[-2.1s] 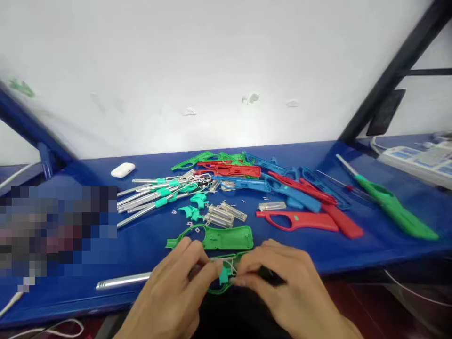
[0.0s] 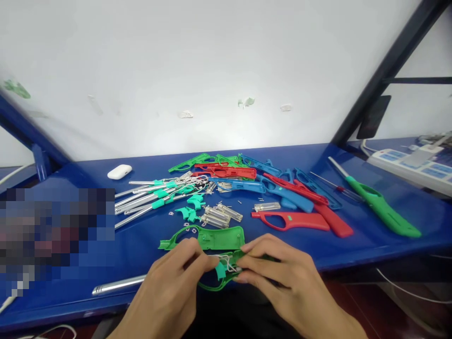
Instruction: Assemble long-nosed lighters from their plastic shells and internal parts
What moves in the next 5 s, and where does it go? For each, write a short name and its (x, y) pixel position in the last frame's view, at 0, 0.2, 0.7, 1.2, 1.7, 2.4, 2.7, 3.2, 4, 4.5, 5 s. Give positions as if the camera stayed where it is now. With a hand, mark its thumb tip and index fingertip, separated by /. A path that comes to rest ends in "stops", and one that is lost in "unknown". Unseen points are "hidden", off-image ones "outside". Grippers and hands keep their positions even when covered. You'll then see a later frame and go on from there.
green lighter body with metal nozzle: (227, 270) (225, 269) (225, 269) (225, 269) (218, 272) (216, 273) (216, 273) (216, 273) (220, 271) stops
left hand: (194, 259)/(218, 265) (196, 262)/(218, 260) (182, 275)/(215, 264) (191, 282)/(218, 261) (184, 281)/(204, 268) (193, 260)/(208, 262) (196, 263)/(205, 262) (192, 262)/(207, 261) (185, 271)/(207, 258) (181, 269)/(210, 255) (181, 265)/(212, 256)
right hand: (239, 273)/(234, 272) (240, 273)/(234, 269) (240, 275)/(235, 269) (241, 276)/(236, 267) (229, 261)/(221, 263) (233, 260)/(221, 256) (232, 262)/(219, 259) (232, 264)/(217, 259) (234, 255)/(224, 262) (233, 249)/(225, 256) (244, 264)/(223, 260)

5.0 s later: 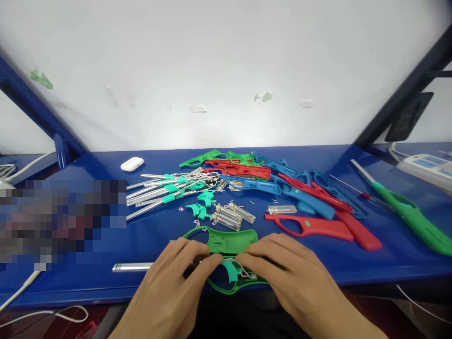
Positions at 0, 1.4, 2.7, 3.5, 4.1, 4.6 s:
clear plastic gas tank: (243, 213) (237, 208) (233, 195) (226, 200) (215, 203) (216, 205)
left hand: (191, 264)/(224, 257) (177, 209)/(182, 209) (215, 178)/(215, 185) (211, 185)/(194, 195) (211, 199)/(172, 214) (209, 196)/(182, 210)
right hand: (258, 269)/(235, 262) (248, 210)/(235, 204) (228, 202)/(217, 193) (225, 204)/(214, 200) (242, 200)/(210, 206) (243, 202)/(213, 207)

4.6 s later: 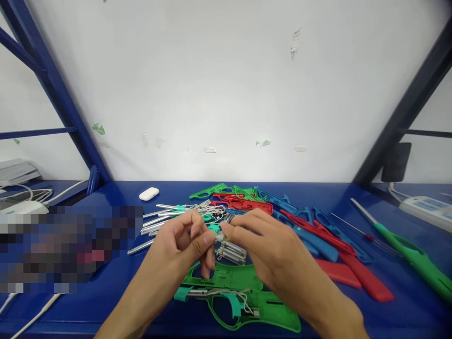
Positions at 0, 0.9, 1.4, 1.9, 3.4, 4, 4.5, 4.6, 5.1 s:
clear plastic gas tank: (225, 237) (270, 282) (263, 284) (263, 281) (260, 285) (268, 298) (267, 293) (268, 295) (267, 299)
left hand: (221, 229)/(198, 240) (237, 278)/(243, 289) (237, 282)/(247, 293) (238, 278)/(246, 289) (238, 276)/(245, 297) (222, 308)/(237, 300) (219, 302)/(237, 284) (217, 304)/(235, 286) (211, 308)/(246, 291)
right hand: (247, 236)/(222, 239) (275, 281)/(270, 293) (268, 282)/(264, 294) (268, 280)/(265, 293) (268, 288)/(270, 299) (282, 305)/(260, 298) (290, 306)/(263, 292) (290, 304)/(264, 294) (286, 308)/(261, 298)

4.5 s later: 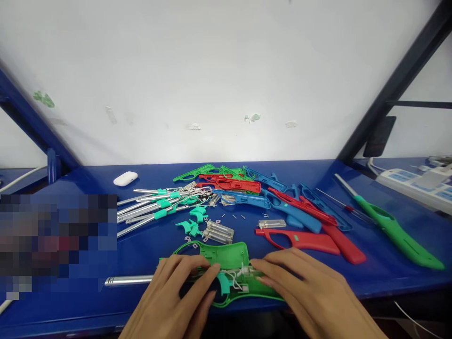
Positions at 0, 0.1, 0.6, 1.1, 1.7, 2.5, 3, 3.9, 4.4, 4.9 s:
green lighter body with metal nozzle: (233, 285) (234, 286) (235, 286) (240, 288) (241, 289) (242, 288) (242, 289) (243, 288) (244, 288) (246, 286)
left hand: (203, 285)/(222, 267) (201, 287)/(220, 269) (195, 292)/(231, 273) (195, 290)/(239, 275) (194, 294)/(245, 276) (197, 290)/(243, 275) (192, 294)/(242, 273) (199, 288)/(241, 271) (198, 293)/(242, 277) (201, 291)/(242, 280)
right hand: (275, 283)/(249, 271) (275, 281)/(250, 273) (271, 282)/(247, 276) (274, 280)/(245, 276) (280, 278)/(245, 276) (281, 287)/(248, 269) (279, 286)/(251, 270) (275, 284)/(248, 270) (280, 295)/(245, 270) (281, 277)/(253, 256)

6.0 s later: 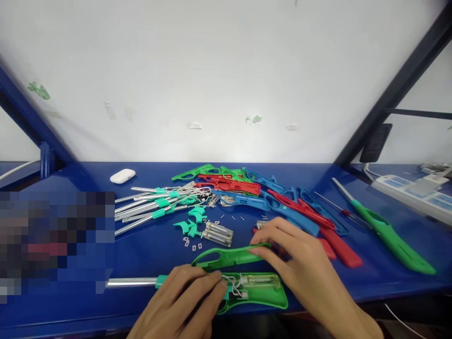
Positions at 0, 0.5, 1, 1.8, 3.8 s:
green lighter body with metal nozzle: hidden (234, 289) (236, 293) (232, 295) (237, 301)
green shell cover half: (233, 256) (234, 294) (239, 284) (233, 288) (239, 296)

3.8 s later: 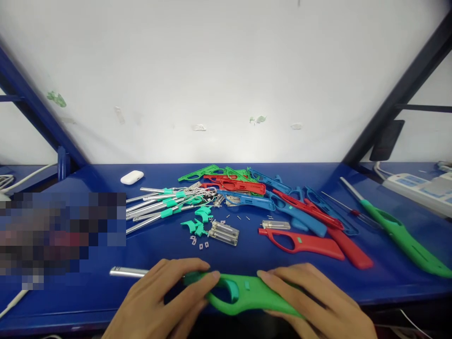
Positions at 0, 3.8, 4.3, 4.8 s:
green lighter body with metal nozzle: (244, 298) (222, 263) (226, 267) (233, 274)
green shell cover half: (246, 292) (222, 271) hidden hidden
screwdriver with red-purple handle: hidden (252, 255) (288, 246) (384, 221)
right hand: (283, 302)/(263, 279) (255, 264)/(239, 250) unknown

